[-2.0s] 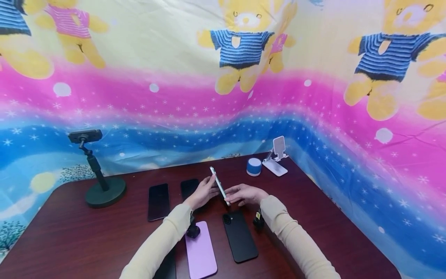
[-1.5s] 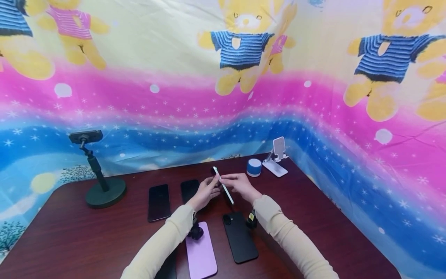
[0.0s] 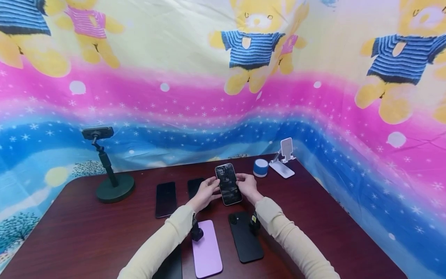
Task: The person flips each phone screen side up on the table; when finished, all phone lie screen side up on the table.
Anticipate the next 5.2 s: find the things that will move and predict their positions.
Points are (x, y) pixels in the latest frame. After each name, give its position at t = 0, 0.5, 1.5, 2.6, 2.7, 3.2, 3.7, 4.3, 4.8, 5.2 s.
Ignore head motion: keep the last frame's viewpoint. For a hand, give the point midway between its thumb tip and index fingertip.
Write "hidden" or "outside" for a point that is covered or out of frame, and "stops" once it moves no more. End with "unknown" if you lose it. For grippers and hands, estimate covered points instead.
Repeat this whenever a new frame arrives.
left hand: (214, 179) (215, 185) (216, 189) (217, 191) (217, 191) (218, 191) (219, 191) (217, 194) (202, 205) (179, 217)
right hand: (233, 178) (233, 182) (232, 186) (231, 186) (231, 186) (230, 186) (231, 186) (232, 189) (237, 195) (214, 212)

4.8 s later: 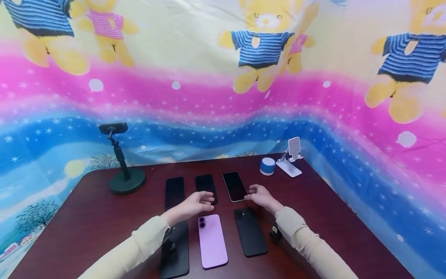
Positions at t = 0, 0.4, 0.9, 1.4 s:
left hand: (210, 200) (188, 210) (173, 220) (167, 224)
right hand: (243, 191) (221, 207) (188, 248) (183, 262)

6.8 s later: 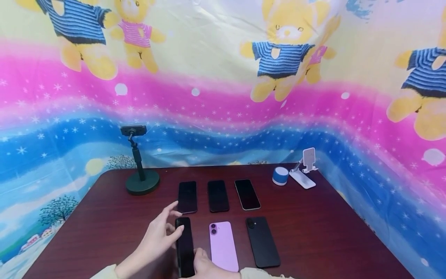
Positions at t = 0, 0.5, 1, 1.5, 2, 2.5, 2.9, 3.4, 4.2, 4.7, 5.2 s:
left hand: (179, 215) (177, 220) (178, 223) (179, 224) (181, 224) (177, 227) (174, 226) (170, 228) (170, 231) (170, 236) (170, 241)

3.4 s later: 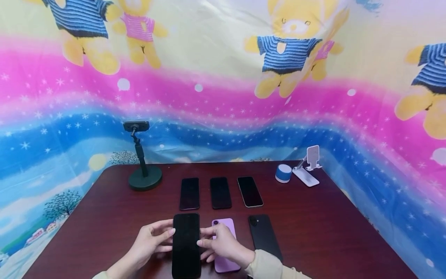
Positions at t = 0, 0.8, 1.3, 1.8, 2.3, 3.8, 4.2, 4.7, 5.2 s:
black phone with smudged screen: (186, 246) (186, 247) (187, 248) (187, 250) (186, 251) (190, 256) stops
left hand: (172, 224) (173, 228) (173, 233) (173, 237) (173, 237) (186, 226) (210, 217) (215, 223) (215, 223)
right hand: (193, 236) (194, 233) (196, 235) (197, 237) (197, 238) (217, 247) (236, 255) (235, 259) (235, 260)

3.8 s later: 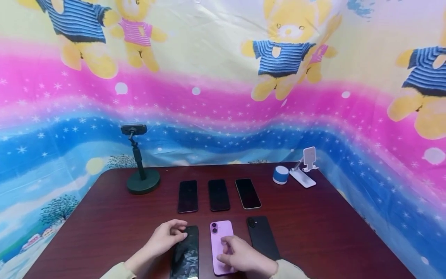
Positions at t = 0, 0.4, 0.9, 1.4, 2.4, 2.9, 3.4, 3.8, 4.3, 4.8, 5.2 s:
left hand: (185, 228) (209, 219) (213, 225) (213, 225) (208, 224) (207, 222) (212, 217) (217, 216) (218, 214) (217, 217) (219, 218)
right hand: (215, 249) (235, 257) (234, 261) (233, 261) (231, 263) (228, 263) (226, 263) (222, 259) (223, 261) stops

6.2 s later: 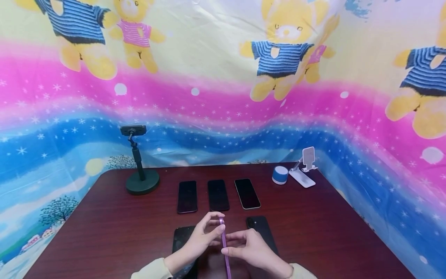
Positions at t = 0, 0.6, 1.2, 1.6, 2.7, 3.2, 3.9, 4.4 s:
left hand: (221, 220) (214, 218) (207, 225) (207, 226) (210, 237) (214, 238) (214, 236) (226, 229)
right hand: (220, 243) (224, 241) (229, 238) (228, 236) (231, 239) (229, 241) (232, 237) (249, 239)

